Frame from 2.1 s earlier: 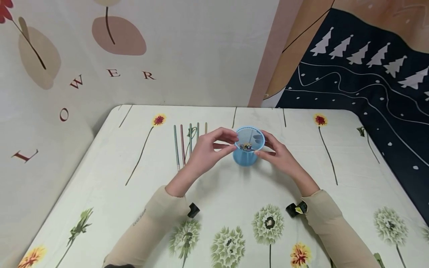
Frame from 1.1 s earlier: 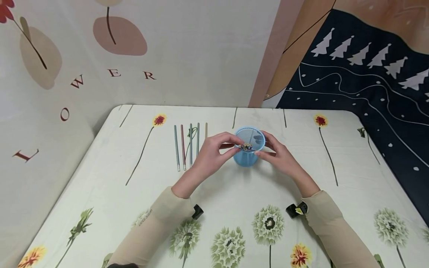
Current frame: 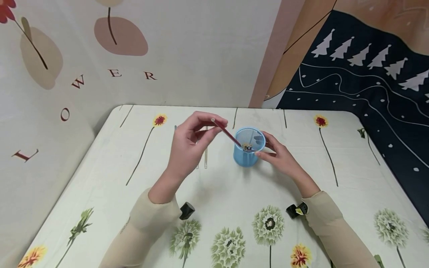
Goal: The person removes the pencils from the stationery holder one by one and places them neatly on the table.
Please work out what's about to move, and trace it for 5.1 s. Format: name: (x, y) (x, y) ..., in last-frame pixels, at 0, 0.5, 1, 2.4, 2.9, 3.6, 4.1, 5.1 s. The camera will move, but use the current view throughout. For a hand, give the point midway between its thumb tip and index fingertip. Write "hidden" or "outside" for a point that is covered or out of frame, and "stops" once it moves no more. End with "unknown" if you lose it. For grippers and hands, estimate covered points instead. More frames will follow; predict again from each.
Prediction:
red pencil: (228, 134) (204, 124) (185, 127) (171, 139) (167, 144) (169, 146) (170, 147) (171, 151)
left hand: (214, 125) (187, 112) (170, 108) (155, 115) (154, 120) (159, 126) (161, 129) (161, 124)

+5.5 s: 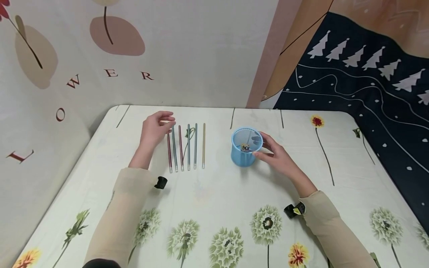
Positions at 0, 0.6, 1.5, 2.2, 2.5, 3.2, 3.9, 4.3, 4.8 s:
yellow pencil: hidden hidden hidden (244, 146) (244, 147) (236, 138) (205, 124) (179, 120) (151, 122)
left hand: (167, 117) (188, 120) (225, 140) (238, 148) (238, 147) (227, 133) (188, 115) (161, 109) (135, 104)

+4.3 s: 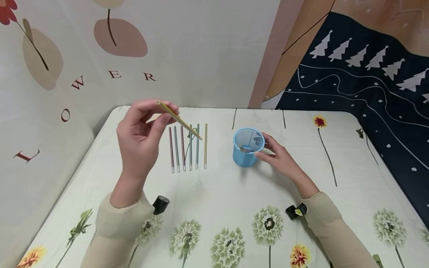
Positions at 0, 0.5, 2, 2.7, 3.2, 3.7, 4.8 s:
yellow pencil: (180, 121) (153, 122) (158, 146) (162, 149) stops
left hand: (162, 109) (137, 105) (147, 123) (153, 129) (155, 131) (158, 132) (164, 119)

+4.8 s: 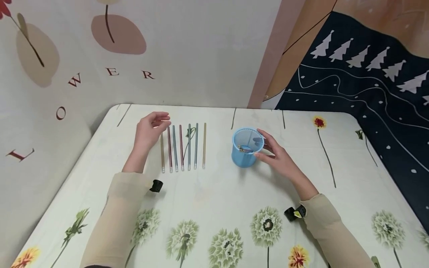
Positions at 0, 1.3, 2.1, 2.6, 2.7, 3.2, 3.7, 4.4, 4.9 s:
teal pencil: hidden hidden (242, 151) (244, 151) (243, 150) (242, 150) (236, 146) (194, 136) (168, 134)
left hand: (162, 118) (220, 139) (238, 151) (239, 151) (237, 150) (237, 150) (226, 145) (181, 130) (153, 125)

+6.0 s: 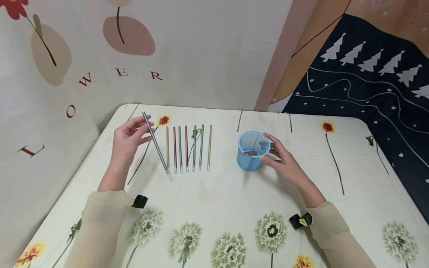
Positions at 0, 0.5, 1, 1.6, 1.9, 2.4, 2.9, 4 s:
left hand: (143, 120) (144, 125) (148, 129) (151, 133) (153, 133) (152, 133) (153, 130) (198, 132)

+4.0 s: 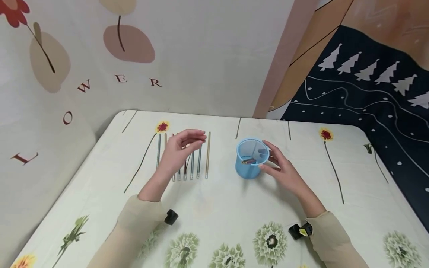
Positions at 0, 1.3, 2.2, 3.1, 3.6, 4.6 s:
black pencil: hidden (249, 165) (238, 148) (168, 124) (148, 132) (143, 153)
left hand: (197, 139) (245, 166) (224, 140) (141, 104) (126, 107) (132, 129)

